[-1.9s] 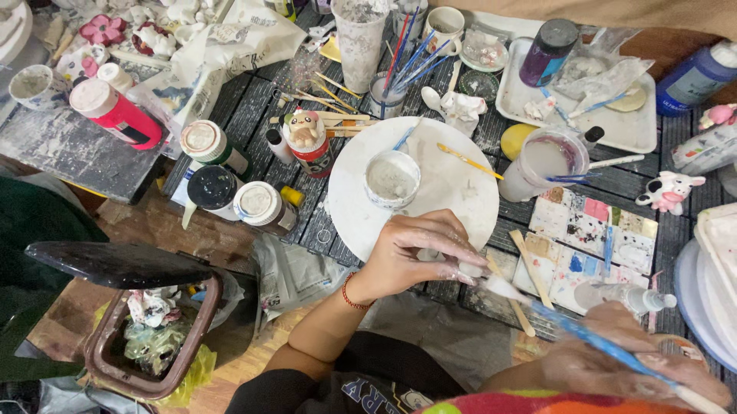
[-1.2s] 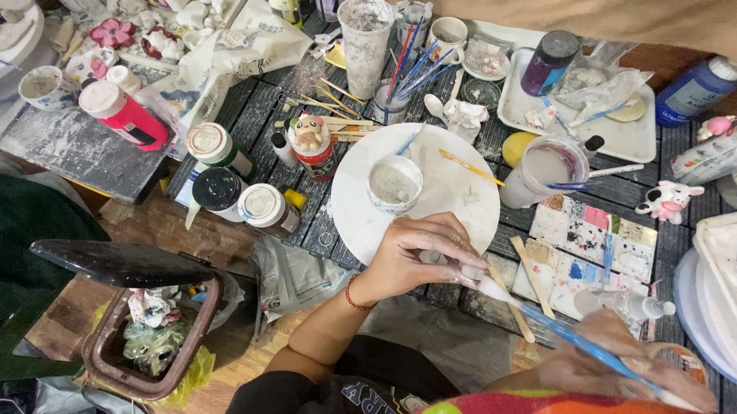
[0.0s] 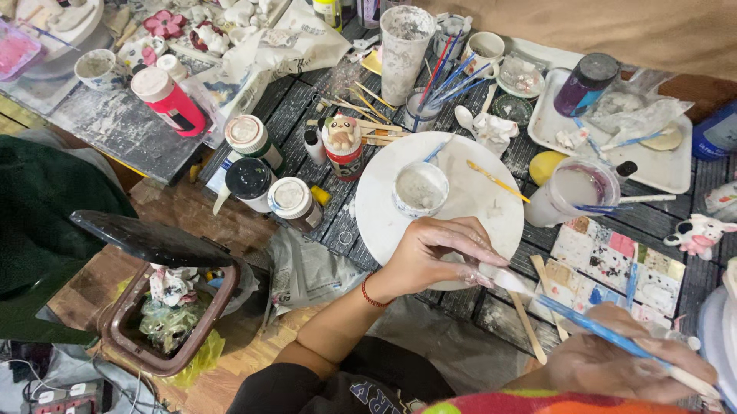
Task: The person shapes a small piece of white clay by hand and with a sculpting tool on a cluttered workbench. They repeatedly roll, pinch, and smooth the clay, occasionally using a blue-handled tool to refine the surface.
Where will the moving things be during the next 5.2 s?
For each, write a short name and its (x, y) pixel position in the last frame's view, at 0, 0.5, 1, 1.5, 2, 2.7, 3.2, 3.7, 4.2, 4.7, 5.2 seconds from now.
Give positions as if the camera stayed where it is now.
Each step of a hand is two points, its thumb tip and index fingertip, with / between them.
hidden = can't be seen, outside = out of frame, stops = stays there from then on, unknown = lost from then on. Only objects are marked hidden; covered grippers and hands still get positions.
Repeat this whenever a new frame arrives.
blue-handled sculpting tool: (599, 330) (524, 222) (506, 210) (482, 210) stops
grey-white clay figurine body: hidden hidden hidden hidden hidden hidden hidden (485, 282) (491, 293) (487, 292) (447, 242)
small piece of white clay: (486, 273) (472, 257) (464, 247) (479, 271) (496, 278) (517, 285) (542, 303) (508, 302) (503, 305) (506, 307) (469, 253)
left hand: (482, 287)/(500, 260) (473, 277)/(474, 252) (469, 267)/(470, 241) (474, 290)/(470, 262) (480, 301)/(479, 276) (480, 310)/(493, 256) (463, 293)/(481, 247) (475, 308)/(496, 266) (481, 316)/(504, 279) (473, 323)/(491, 272) (447, 274)/(450, 223)
right hand: (669, 350)/(660, 330) (532, 243)/(545, 241) (524, 234)/(530, 228) (516, 277)/(490, 259) (493, 290)/(488, 280) (521, 299)/(514, 283) (537, 312)/(558, 306) (523, 304)/(516, 302) (510, 320)/(522, 318) (514, 323)/(530, 322) (468, 263)/(476, 254)

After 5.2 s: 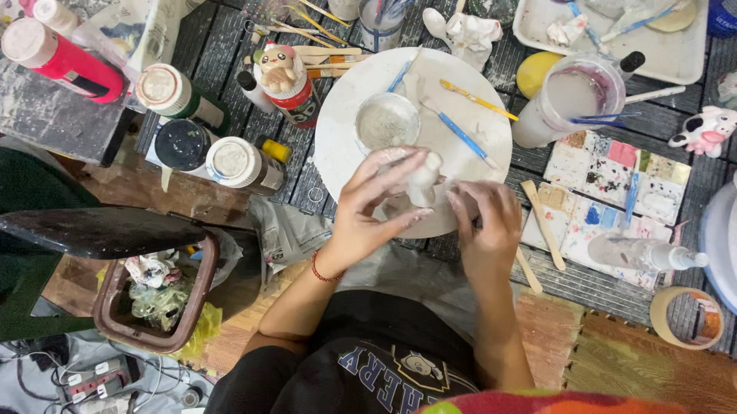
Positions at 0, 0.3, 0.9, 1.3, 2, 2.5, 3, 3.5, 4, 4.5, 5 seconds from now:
blue-handled sculpting tool: (462, 136) (462, 136) (549, 213) (519, 281) (513, 285) (514, 282) (513, 177) (474, 165) (462, 163) stops
grey-white clay figurine body: (423, 182) (420, 184) (437, 186) (443, 196) (443, 201) (439, 197) (431, 183) (430, 182) (438, 198) (439, 201) (452, 201)
small piece of white clay: (450, 190) (449, 196) (449, 196) (449, 196) (449, 196) (449, 196) (449, 196) (454, 203) (459, 209) (455, 212) (466, 209)
left hand: (427, 218)/(423, 159) (427, 219)/(414, 155) (434, 218)/(425, 159) (439, 223)/(441, 174) (435, 225)/(438, 183) (430, 224)/(432, 179) (427, 220)/(418, 166) (423, 216)/(428, 164) (429, 225)/(435, 181) (432, 231)/(439, 185) (444, 235)/(442, 183)
right hand: (454, 197)/(462, 186) (477, 162)/(485, 147) (591, 236)/(580, 225) (564, 322)/(579, 303) (572, 323)/(576, 301) (575, 318)/(573, 302) (533, 205)/(551, 197) (466, 206)/(467, 187) (469, 220)/(488, 208) (466, 221)/(475, 211) (483, 223)/(490, 193)

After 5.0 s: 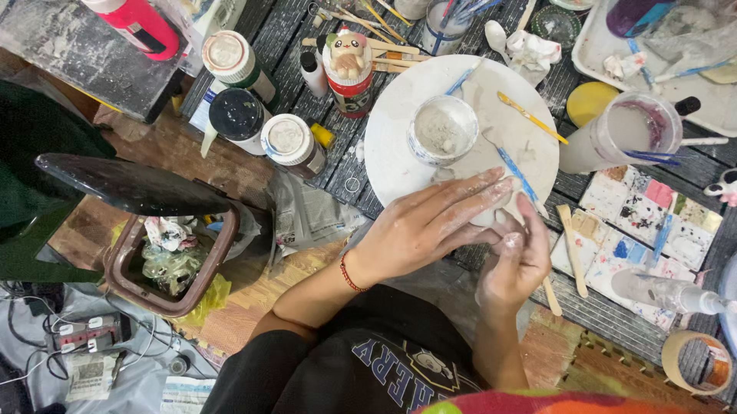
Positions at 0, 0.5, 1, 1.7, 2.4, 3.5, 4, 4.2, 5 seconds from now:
grey-white clay figurine body: (491, 207) (498, 213) (510, 208) (506, 211) (517, 215) (546, 230) (534, 227) (541, 222) (500, 188)
small piece of white clay: (500, 217) hidden hidden (512, 222) (517, 236) (506, 234) (499, 230) (482, 215) (409, 197)
left hand: (483, 238)/(498, 186) (477, 232)/(505, 203) (487, 238)/(515, 211) (486, 238)/(503, 198) (489, 252)/(513, 211) (493, 253)/(501, 226) (486, 242)/(491, 224) (470, 229)/(474, 206) (415, 209)/(410, 187)
right hand: (513, 234)/(523, 205) (513, 233)/(509, 221) (514, 231)/(515, 215) (528, 243)/(535, 211) (502, 241)/(505, 215) (511, 257)/(520, 227) (505, 245)/(516, 223) (516, 241)/(524, 216) (499, 208)/(523, 200)

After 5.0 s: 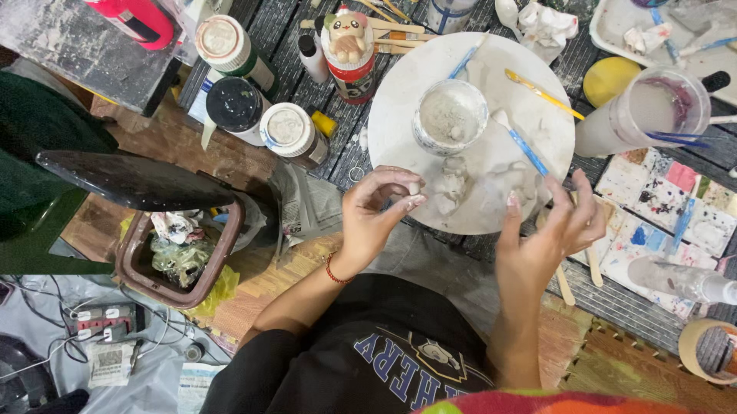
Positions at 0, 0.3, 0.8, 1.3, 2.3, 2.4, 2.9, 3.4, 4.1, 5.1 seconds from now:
small piece of white clay: (413, 190) (421, 188) (427, 190) (427, 188) (458, 209) (458, 207) (460, 210) (440, 189) (441, 179) (458, 206)
left hand: (420, 201)/(415, 178) (421, 196)/(423, 178) (426, 196)/(429, 182) (427, 195)/(430, 177) (450, 208)/(459, 200) (452, 206)/(461, 200) (457, 221)/(465, 208) (430, 195)/(440, 186) (432, 186)/(443, 177) (447, 215)/(460, 197)
right hand: (509, 199)/(535, 189) (454, 205)/(466, 186) (447, 206)/(457, 203) (458, 200)/(468, 201) (465, 238)/(471, 215) (464, 232)/(472, 210) (519, 254)/(475, 221) (461, 211)/(476, 188) (465, 182)/(474, 181) (459, 205)/(470, 195)

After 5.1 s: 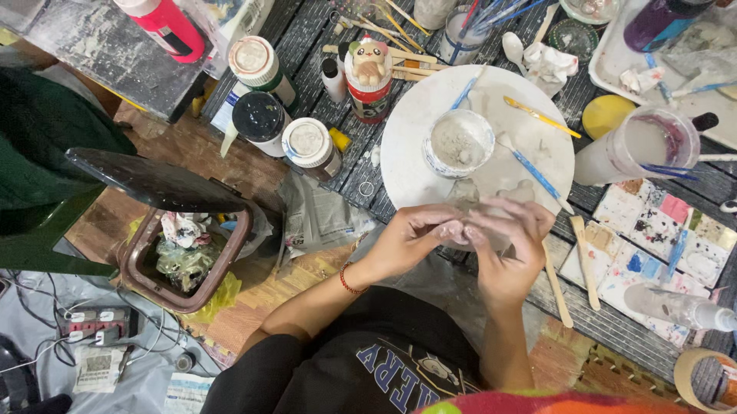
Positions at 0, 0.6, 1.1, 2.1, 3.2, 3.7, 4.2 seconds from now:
small piece of white clay: (463, 224) (472, 220) (480, 226) hidden hidden hidden hidden
left hand: (451, 232)/(464, 217) (462, 226)/(476, 218) (472, 237)/(482, 220) (467, 164)/(508, 142) (465, 174)/(531, 99) (496, 186)/(563, 108) (491, 194)/(545, 120)
right hand: (464, 223)/(475, 214) (483, 231)/(484, 215) (474, 230)/(484, 224) (442, 255)/(468, 199) (456, 263)/(511, 165) (451, 290)/(504, 192) (480, 244)/(538, 133)

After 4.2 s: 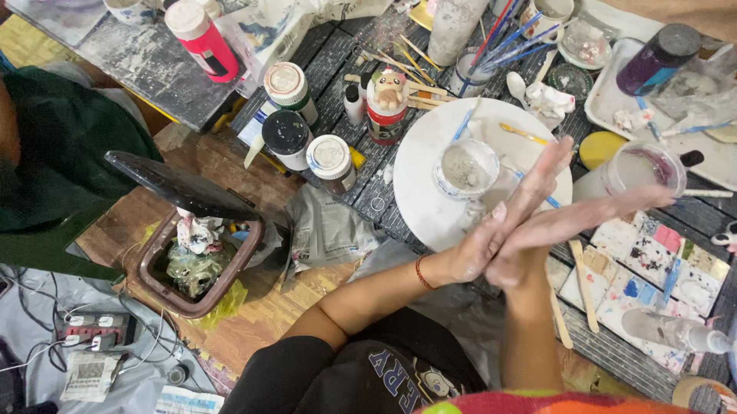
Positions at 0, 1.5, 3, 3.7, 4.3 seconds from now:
small piece of white clay: hidden (532, 260) (534, 285) (531, 287) (510, 259)
left hand: (495, 210)/(544, 149) (513, 265)/(533, 252) (520, 292)/(536, 288) (520, 292)/(537, 284) (503, 266)/(519, 250)
right hand: (483, 258)/(537, 161) (517, 269)/(551, 259) (527, 307)/(537, 294) (531, 297)/(538, 294) (624, 239)/(598, 235)

